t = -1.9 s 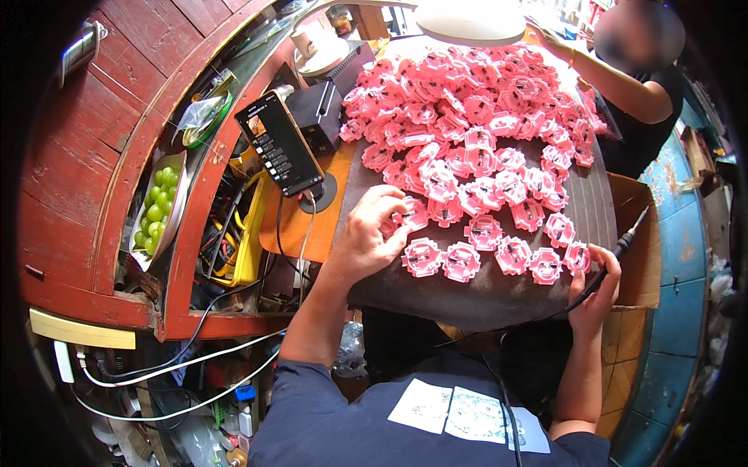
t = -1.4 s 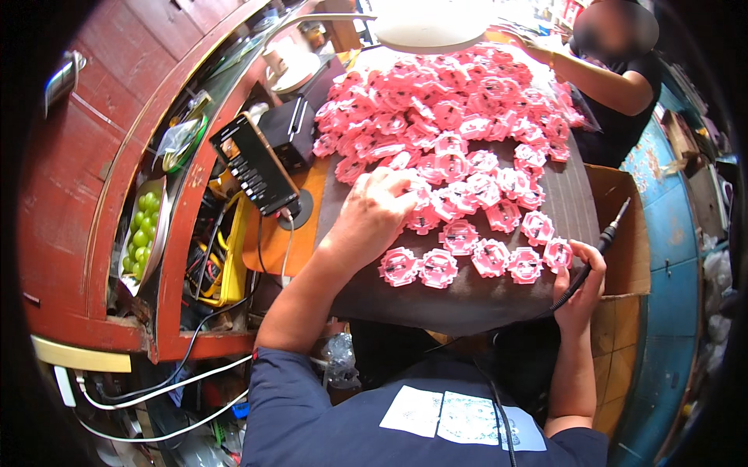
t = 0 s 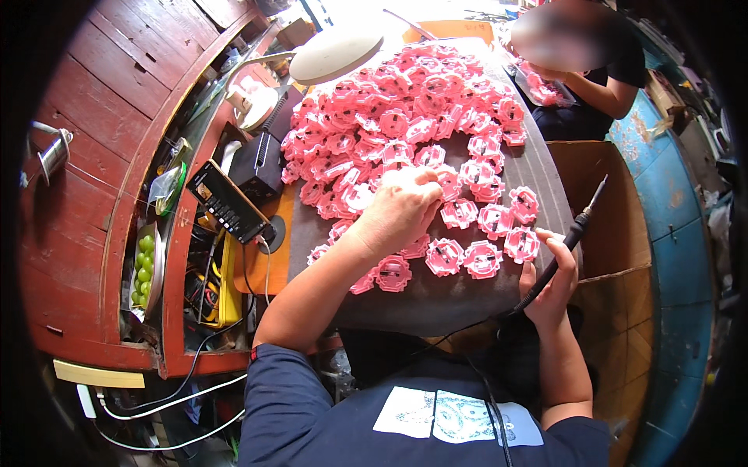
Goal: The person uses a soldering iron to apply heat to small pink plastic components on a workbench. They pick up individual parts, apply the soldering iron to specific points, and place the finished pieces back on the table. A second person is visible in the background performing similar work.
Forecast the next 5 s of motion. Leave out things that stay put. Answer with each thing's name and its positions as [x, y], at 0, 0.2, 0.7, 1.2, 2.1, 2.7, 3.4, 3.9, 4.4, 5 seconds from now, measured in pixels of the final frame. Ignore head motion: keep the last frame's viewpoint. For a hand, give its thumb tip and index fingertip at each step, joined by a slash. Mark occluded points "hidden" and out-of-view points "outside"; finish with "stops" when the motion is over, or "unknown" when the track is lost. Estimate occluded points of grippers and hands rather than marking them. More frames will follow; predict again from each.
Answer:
pink plastic component: hidden hidden hidden hidden hidden hidden hidden hidden [360, 196] [318, 199]
pink plastic component: hidden hidden hidden hidden hidden [426, 154] [425, 214] [426, 207] stops
pink plastic component: [445, 183] [443, 185] [445, 195] [446, 185] [460, 206] stops
left hand: [435, 203]/[435, 200] [434, 201]/[440, 193] [434, 209]/[446, 199] [436, 190]/[448, 183] [464, 198]/[481, 176] [415, 168]/[429, 152] [416, 226]/[415, 218] [378, 197]/[389, 182] [357, 211]/[367, 198] [305, 194]/[309, 188]

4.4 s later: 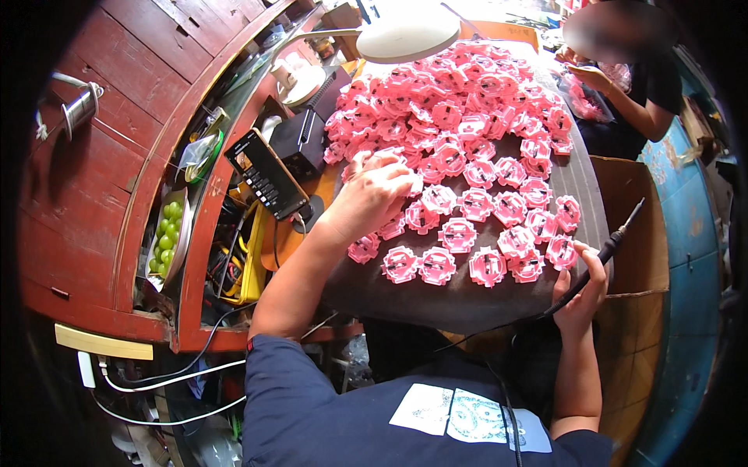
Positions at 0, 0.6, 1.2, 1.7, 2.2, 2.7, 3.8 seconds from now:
black soldering iron: [607, 252] [609, 252] [612, 251] [630, 262] [635, 304] [550, 359] [570, 263]
thin solder wire: hidden hidden [312, 215] [266, 319] [340, 350] [465, 382] [511, 239]
pink plastic component: [408, 184] [366, 182] [357, 221] stops
left hand: [402, 200]/[414, 187] [351, 175]/[355, 170] [331, 223]/[329, 218] [268, 319]/[274, 320] [366, 329]/[365, 326] [456, 386]/[468, 383] [507, 259]/[510, 247]

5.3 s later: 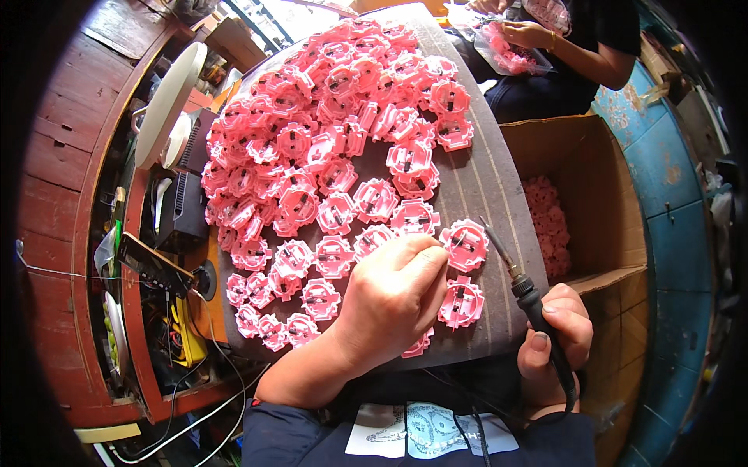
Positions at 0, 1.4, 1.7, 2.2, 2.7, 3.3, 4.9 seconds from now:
black soldering iron: [531, 304] [519, 309] [519, 309] [518, 310] [530, 317] [528, 319] [527, 327]
thin solder wire: [445, 244] [460, 250] [463, 248] [463, 249] [468, 260] [468, 258] [462, 262]
left hand: [442, 269]/[447, 254] [447, 279]/[455, 262] [448, 275]/[456, 259] [451, 276]/[458, 258] [456, 281]/[469, 262] [456, 280]/[467, 260] [449, 283]/[459, 268]
right hand: [523, 336]/[549, 310] [516, 332]/[535, 315] [516, 332]/[536, 315] [516, 334]/[533, 317] [528, 342]/[547, 326] [527, 342]/[545, 328] [523, 351]/[542, 335]

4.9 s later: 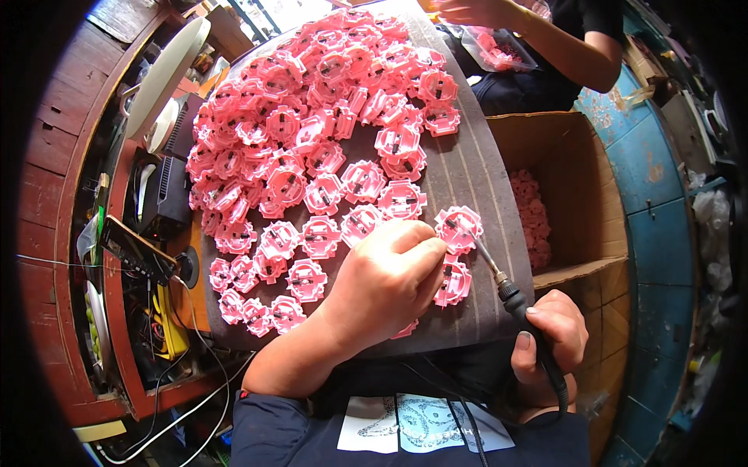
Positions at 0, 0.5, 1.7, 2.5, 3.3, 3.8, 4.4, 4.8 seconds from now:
black soldering iron: [515, 305] [507, 339] [504, 343] [503, 357] [498, 354] [492, 353] [490, 352] [498, 352]
thin solder wire: [450, 242] [444, 283] [450, 281] [447, 295] [439, 292] [439, 291] [441, 285] [431, 290]
left hand: [437, 263]/[448, 247] [421, 310]/[439, 290] [430, 302]/[445, 289] [424, 314]/[440, 302] [417, 312]/[431, 299] [418, 312]/[433, 298] [423, 308]/[436, 292] [413, 311]/[422, 299]
right hand: [512, 329]/[531, 312] [504, 366]/[522, 351] [502, 369]/[519, 354] [500, 381]/[516, 368] [494, 381]/[513, 366] [488, 376]/[504, 363] [488, 378]/[500, 364] [493, 381]/[511, 365]

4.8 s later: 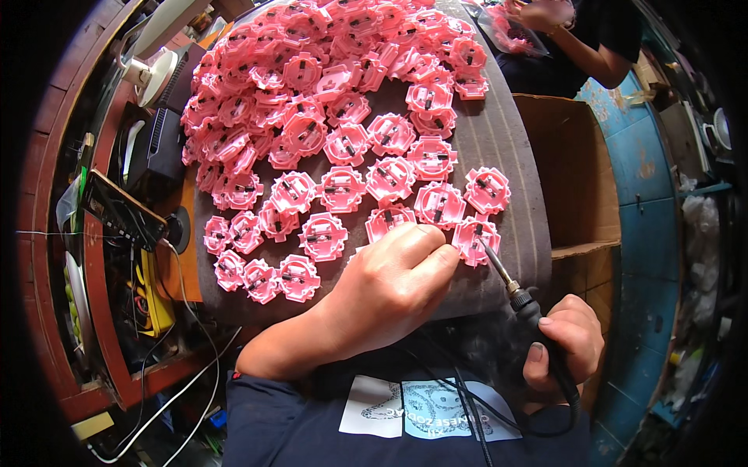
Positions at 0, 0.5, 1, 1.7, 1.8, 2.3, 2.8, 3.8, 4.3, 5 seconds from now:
black soldering iron: [528, 313] [530, 315] [541, 331] [499, 351] [498, 351] [493, 352] [499, 349] [476, 342] [470, 341] [477, 350]
thin solder wire: [462, 250] [432, 287] [427, 289] [421, 282] [423, 282] [423, 281] [421, 283] [414, 276] [415, 273] [413, 281]
left hand: [440, 272]/[455, 257] [410, 304]/[423, 291] [410, 322]/[421, 298] [403, 317]/[415, 294] [403, 317]/[416, 294] [402, 315]/[415, 294] [397, 307]/[412, 294] [391, 303]/[405, 287] [391, 300]/[407, 283] [391, 303]/[402, 291]
right hand: [524, 343]/[542, 325] [526, 347]/[547, 326] [539, 367]/[562, 341] [495, 384]/[516, 362] [493, 385]/[515, 362] [491, 381]/[506, 361] [493, 379]/[512, 360] [470, 375]/[485, 353] [466, 377]/[481, 353] [474, 383]/[488, 359]

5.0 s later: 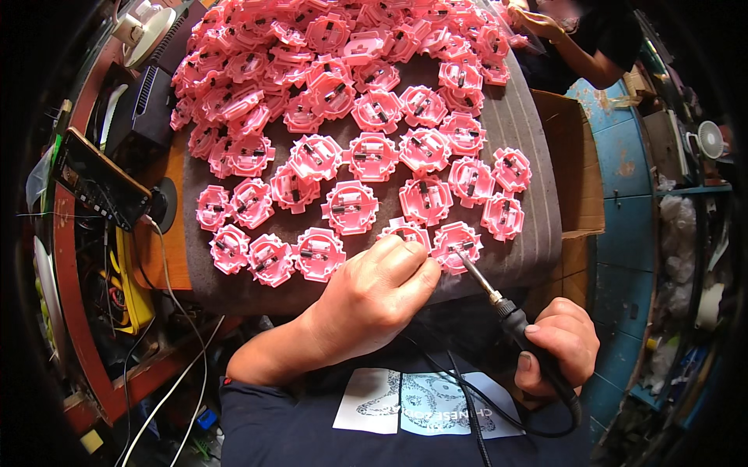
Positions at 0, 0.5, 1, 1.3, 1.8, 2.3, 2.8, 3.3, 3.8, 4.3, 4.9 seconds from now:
black soldering iron: [514, 321] [511, 324] [510, 326] [521, 321] [483, 310] [477, 306] [485, 304] [485, 317] [488, 317] [472, 318] [469, 318]
thin solder wire: [441, 257] [442, 260] [443, 258] [433, 266] [399, 247] [400, 245] [404, 247] [401, 259] [403, 258] [393, 255] [395, 252]
left hand: [414, 281]/[431, 267] [416, 285]/[433, 270] [418, 285]/[439, 265] [401, 283]/[426, 266] [383, 273]/[398, 256] [387, 270]/[399, 252] [388, 270]/[401, 253] [386, 282]/[400, 267] [387, 280]/[401, 264] [377, 281]/[391, 263] [381, 278]/[395, 259]
right hand: [511, 354]/[530, 328] [508, 355]/[525, 332] [506, 357]/[522, 333] [514, 356]/[535, 331] [480, 346]/[498, 319] [474, 340]/[490, 315] [480, 341]/[497, 316] [485, 350]/[499, 327] [485, 350]/[501, 325] [471, 351]/[483, 327] [471, 348]/[480, 327]

